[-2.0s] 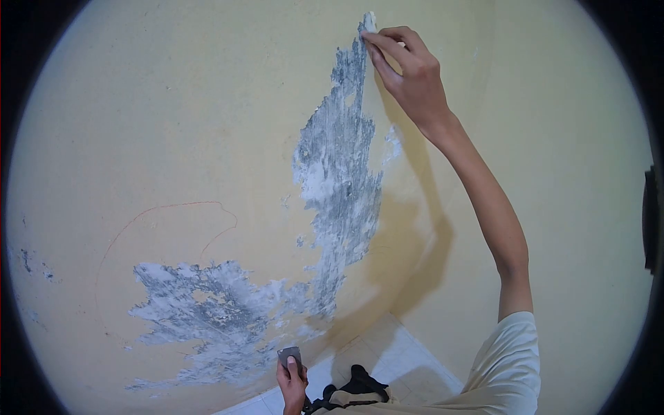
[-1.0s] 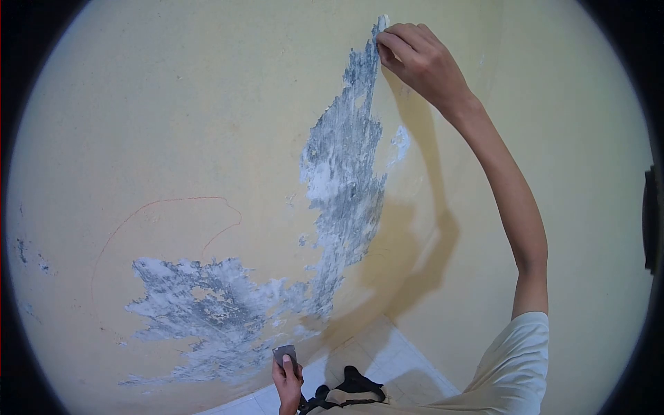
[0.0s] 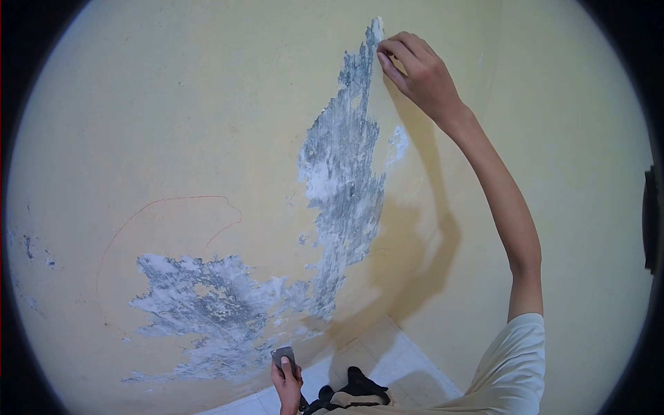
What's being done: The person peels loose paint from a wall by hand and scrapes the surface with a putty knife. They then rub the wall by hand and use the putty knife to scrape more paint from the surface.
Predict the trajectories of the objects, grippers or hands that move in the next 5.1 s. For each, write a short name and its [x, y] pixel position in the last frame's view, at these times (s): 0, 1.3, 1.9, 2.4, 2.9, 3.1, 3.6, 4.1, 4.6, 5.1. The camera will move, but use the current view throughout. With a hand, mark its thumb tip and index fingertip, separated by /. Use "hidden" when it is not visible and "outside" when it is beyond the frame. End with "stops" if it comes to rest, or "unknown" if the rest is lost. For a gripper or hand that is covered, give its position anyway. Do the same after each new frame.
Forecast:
putty knife with black handle: [286, 366] [288, 367] [287, 365] [284, 365] [286, 368] [287, 368] [289, 367] [292, 366] [289, 364] [340, 326]
left hand: [283, 357]/[289, 358] [286, 358]/[291, 359] [284, 356]/[289, 358] [279, 355]/[285, 357] [282, 359]/[289, 359] [284, 359]/[290, 359] [286, 357]/[293, 357] [289, 357]/[297, 359] [284, 355]/[291, 354] [331, 309]/[327, 295]
right hand: [381, 59]/[385, 51] [384, 62]/[379, 56] [374, 52]/[380, 53] [383, 53]/[389, 55] [383, 51]/[384, 51] [384, 56]/[383, 53] [379, 56]/[379, 52] [368, 56]/[380, 55] [394, 103]/[388, 129] [340, 342]/[329, 342]

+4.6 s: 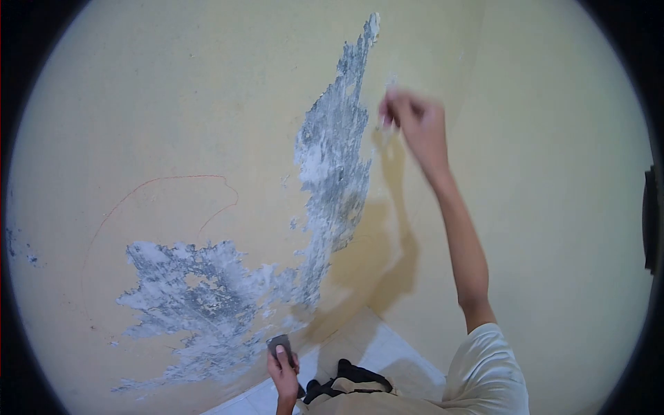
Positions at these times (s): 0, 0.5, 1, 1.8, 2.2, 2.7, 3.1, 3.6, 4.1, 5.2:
putty knife with black handle: [283, 355] [337, 308] [369, 304] [373, 271] [381, 264] [370, 268] [374, 268] [376, 270] [383, 263] [385, 258]
left hand: [278, 346]/[284, 344] [329, 291]/[323, 277] [346, 46]/[385, 54] [381, 45]/[386, 42] [350, 46]/[375, 46] [365, 42]/[376, 41] [346, 25]/[361, 18] [383, 49]/[378, 44] [379, 46]/[373, 40] [381, 44]/[369, 37]
right hand: [391, 90]/[382, 115] [337, 326]/[326, 326] [375, 312]/[372, 317] [374, 277]/[373, 282] [380, 270]/[380, 275] [371, 273]/[370, 278] [374, 275]/[374, 279] [377, 275]/[375, 281] [388, 270]/[389, 273] [389, 262]/[389, 267]

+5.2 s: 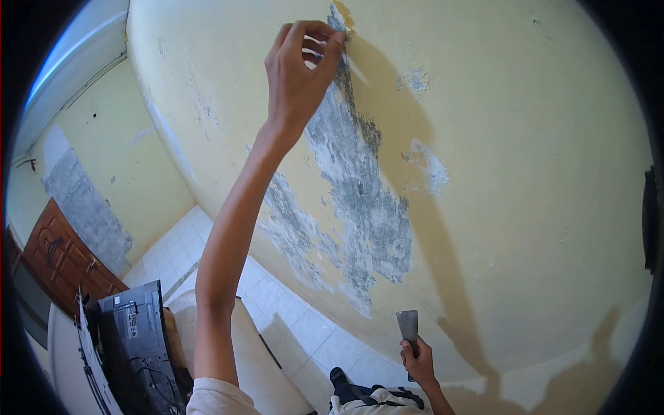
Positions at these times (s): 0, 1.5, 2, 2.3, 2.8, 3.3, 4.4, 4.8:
putty knife with black handle: [410, 337] [415, 346] [415, 346] [419, 350] [423, 352] [416, 353] [415, 346] [379, 340]
left hand: [339, 35]/[328, 34] outside/[334, 12] outside/[330, 12] outside/[335, 10] outside/[333, 14] [352, 24]/[341, 27] [332, 13]/outside outside
right hand: [403, 343]/[401, 346] [408, 352]/[406, 356] [407, 352]/[406, 356] [411, 354]/[409, 357] [416, 356]/[414, 360] [408, 358]/[407, 362] [405, 346]/[402, 350] [370, 340]/[368, 342]

